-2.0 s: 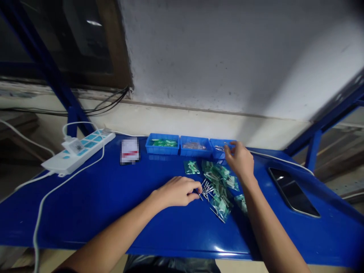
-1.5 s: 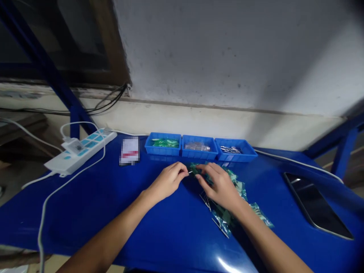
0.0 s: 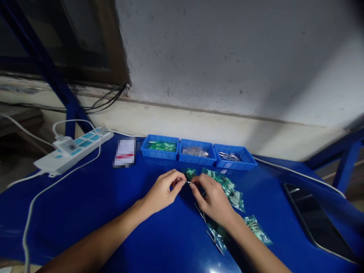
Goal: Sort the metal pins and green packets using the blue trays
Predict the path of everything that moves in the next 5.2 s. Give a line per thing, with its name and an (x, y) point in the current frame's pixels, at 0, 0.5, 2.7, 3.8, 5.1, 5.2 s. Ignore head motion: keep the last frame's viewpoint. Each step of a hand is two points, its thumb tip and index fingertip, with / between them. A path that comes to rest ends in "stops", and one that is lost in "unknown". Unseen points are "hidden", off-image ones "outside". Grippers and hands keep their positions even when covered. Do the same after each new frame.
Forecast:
thin metal pin: (188, 183) (248, 157) hidden hidden hidden hidden
thin metal pin: hidden hidden (181, 178) (191, 187) (189, 184) (186, 187)
left hand: (184, 181)/(186, 183) (197, 213)/(202, 208) (184, 178)/(186, 176) (189, 186)/(189, 191) (182, 181)/(185, 183) (182, 180)/(185, 183)
right hand: (193, 186)/(191, 183) (248, 166)/(248, 160) (190, 193)/(188, 184) (196, 189)/(196, 194) (193, 188)/(190, 180) (192, 188)/(189, 180)

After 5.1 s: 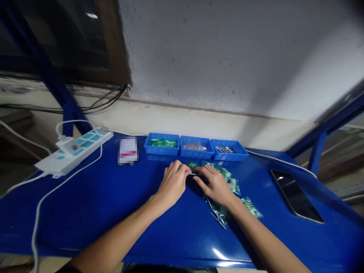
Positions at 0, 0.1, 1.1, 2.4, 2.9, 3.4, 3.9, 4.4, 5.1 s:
thin metal pin: (192, 175) (190, 178) (192, 177) (234, 147) hidden hidden hidden hidden hidden
small green plastic packet: (192, 166) (192, 166) (192, 166) (192, 166) (192, 166) (187, 171) (194, 167) (188, 168) (202, 163)
left hand: (185, 173)/(188, 175) (185, 172)/(188, 175) (189, 173)/(189, 179) (190, 181)/(194, 169) (189, 174)/(185, 163) (184, 174)/(187, 173) (192, 182)/(193, 172) (185, 168)/(187, 172) (191, 174)/(192, 176)
right hand: (196, 178)/(193, 171) (195, 178)/(192, 172) (195, 180)/(193, 181) (234, 157)/(232, 154) (207, 166)/(205, 163) (193, 163)/(190, 166) (201, 165)/(199, 163) (196, 176)/(186, 171) (201, 165)/(200, 162)

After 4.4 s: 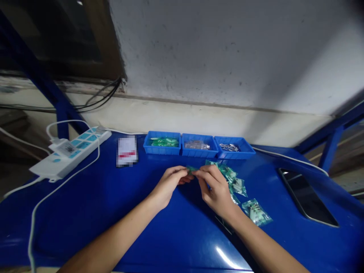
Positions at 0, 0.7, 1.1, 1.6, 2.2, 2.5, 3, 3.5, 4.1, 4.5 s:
small green plastic packet: (192, 171) (207, 166) (190, 163) (203, 165) (161, 133) (165, 141) hidden hidden hidden hidden
left hand: (188, 169)/(191, 173) (195, 176)/(196, 178) (188, 165)/(190, 167) (187, 165)/(194, 174) (161, 137)/(161, 135) (177, 155)/(173, 144) (199, 184)/(197, 171) (190, 172)/(189, 175) (192, 166)/(195, 174) (190, 171)/(198, 170)
right hand: (200, 178)/(190, 174) (206, 167)/(205, 163) (198, 180)/(192, 173) (205, 171)/(197, 165) (200, 175)/(194, 164) (219, 165)/(216, 159) (197, 176)/(200, 164) (204, 167)/(199, 168) (203, 174)/(197, 170) (205, 166)/(198, 171)

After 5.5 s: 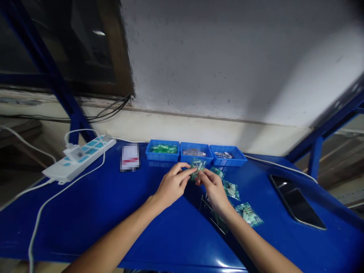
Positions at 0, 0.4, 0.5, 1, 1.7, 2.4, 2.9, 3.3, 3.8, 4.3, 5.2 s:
small green plastic packet: (197, 168) (188, 178) (187, 175) (196, 170) (197, 172) (191, 170) (191, 172) (173, 148) (165, 149) hidden hidden
small green plastic packet: hidden hidden hidden hidden hidden hidden hidden (192, 177) (192, 177) (182, 169) (189, 169)
left hand: (188, 177)/(197, 170) (186, 166)/(191, 175) (188, 170)/(189, 171) (192, 178)/(197, 177) (184, 174)/(195, 171) (185, 170)/(189, 169) (188, 173)/(191, 179) (170, 150)/(172, 146) (188, 173)/(188, 167) (182, 171)/(185, 165) (184, 166)/(188, 164)
right hand: (200, 170)/(196, 179) (198, 180)/(188, 170) (198, 181)/(187, 172) (202, 168)/(197, 170) (202, 169)/(197, 177) (198, 176)/(191, 175) (199, 175)/(194, 171) (200, 177)/(194, 172) (206, 175)/(200, 177) (196, 174)/(194, 175) (198, 174)/(193, 175)

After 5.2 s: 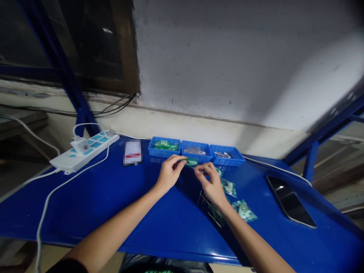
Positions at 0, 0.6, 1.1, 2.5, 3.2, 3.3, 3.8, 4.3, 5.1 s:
small green plastic packet: (191, 162) (192, 168) (195, 167) (193, 168) (189, 167) (188, 169) (201, 166) (172, 136) (169, 143)
left hand: (186, 162)/(189, 161) (186, 160)/(192, 170) (192, 175)/(196, 175) (186, 162)/(190, 169) (185, 160)/(191, 168) (186, 161)/(190, 166) (194, 173)/(199, 169) (167, 139)/(169, 136) (190, 172)/(191, 170)
right hand: (198, 170)/(193, 171) (201, 171)/(195, 168) (200, 166)/(198, 171) (199, 175)/(192, 171) (198, 174)/(189, 164) (200, 176)/(188, 164) (202, 164)/(196, 164) (195, 174)/(189, 170) (214, 170)/(214, 163)

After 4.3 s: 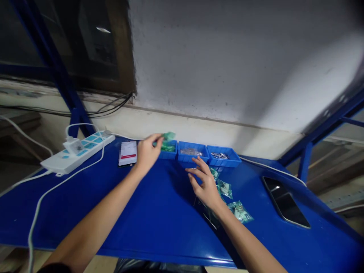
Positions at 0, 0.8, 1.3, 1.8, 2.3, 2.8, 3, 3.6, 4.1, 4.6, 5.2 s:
small green plastic packet: (168, 137) (165, 144) hidden hidden hidden hidden hidden hidden hidden hidden hidden
small green plastic packet: hidden (210, 178) (187, 167) (195, 171) (190, 170) (196, 166) (189, 172) (195, 171) (191, 173) (194, 167) (195, 172)
left hand: (163, 141)/(166, 138) (186, 173)/(188, 172) (184, 167)/(185, 175) (188, 176)/(193, 176) (185, 172)/(186, 172) (188, 175)/(191, 175) (184, 167)/(188, 173) (189, 179)/(193, 178) (186, 171)/(187, 172) (186, 171)/(190, 172) (187, 178)/(195, 178)
right hand: (192, 176)/(186, 172) (211, 171)/(211, 164) (192, 178)/(188, 176) (198, 170)/(193, 169) (196, 174)/(193, 176) (199, 170)/(198, 171) (200, 176)/(194, 175) (199, 170)/(198, 174) (199, 181)/(192, 174) (198, 174)/(197, 177) (199, 169)/(193, 176)

